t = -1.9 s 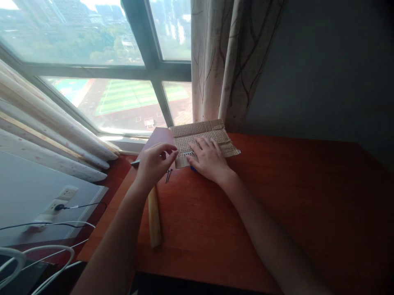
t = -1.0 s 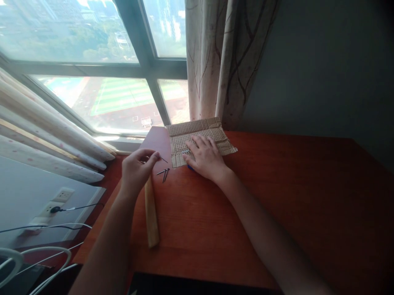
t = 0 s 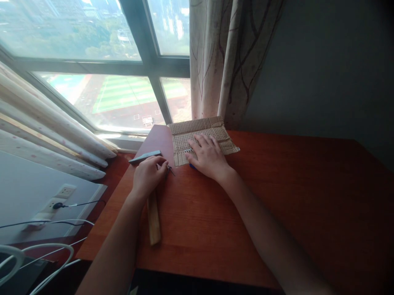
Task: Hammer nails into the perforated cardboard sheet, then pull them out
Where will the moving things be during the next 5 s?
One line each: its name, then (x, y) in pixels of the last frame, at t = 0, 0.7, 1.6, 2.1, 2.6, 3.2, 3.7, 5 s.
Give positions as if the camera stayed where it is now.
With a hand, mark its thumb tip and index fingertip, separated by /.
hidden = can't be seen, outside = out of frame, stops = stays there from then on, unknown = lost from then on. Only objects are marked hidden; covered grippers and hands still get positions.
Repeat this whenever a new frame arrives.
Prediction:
metal nail: hidden (188, 151) (162, 157) (168, 167) hidden hidden hidden hidden
metal nail: hidden hidden hidden hidden hidden (188, 149) (159, 150) hidden
left hand: (167, 163)/(167, 164) (186, 153)/(186, 152) (160, 158)/(160, 157) (165, 164)/(165, 164) (164, 158)/(164, 157) (186, 147)/(187, 147) (156, 149)/(157, 147) (185, 150)/(185, 148)

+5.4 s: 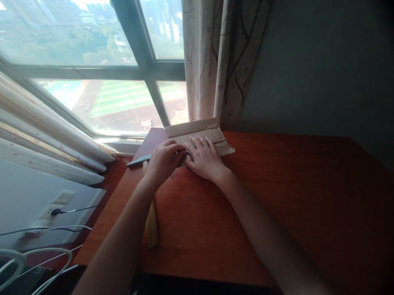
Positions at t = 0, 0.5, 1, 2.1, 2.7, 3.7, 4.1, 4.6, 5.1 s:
perforated cardboard sheet: (198, 141) (198, 141) (198, 141) (197, 140) (197, 140) (198, 140) (198, 140) (185, 137) (180, 136)
metal nail: (187, 152) (163, 144) (161, 173) hidden hidden hidden hidden hidden hidden
metal nail: hidden hidden hidden (185, 147) (162, 169) hidden hidden hidden hidden
left hand: (184, 152)/(186, 152) (158, 140)/(157, 140) (157, 169)/(156, 170) (183, 144)/(183, 144) (162, 164)/(160, 165) (159, 164)/(159, 164) (160, 163)/(160, 163) (156, 164)/(156, 164) (151, 163)/(152, 161)
right hand: (187, 156)/(185, 143) (188, 156)/(185, 143) (188, 156)/(185, 143) (187, 156)/(186, 142) (188, 156)/(186, 142) (188, 156)/(186, 143) (188, 156)/(185, 143) (172, 150)/(172, 138) (181, 160)/(175, 156)

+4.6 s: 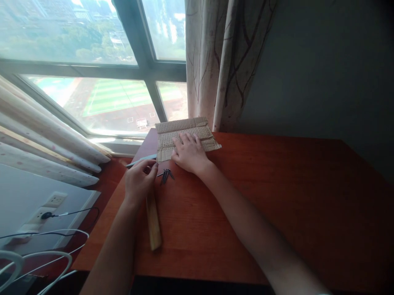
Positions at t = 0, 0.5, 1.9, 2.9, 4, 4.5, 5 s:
left hand: (157, 165)/(157, 165) (154, 164)/(155, 162) (233, 182)/(236, 188) stops
right hand: (174, 151)/(174, 139) (185, 161)/(178, 157) (223, 173)/(215, 179) stops

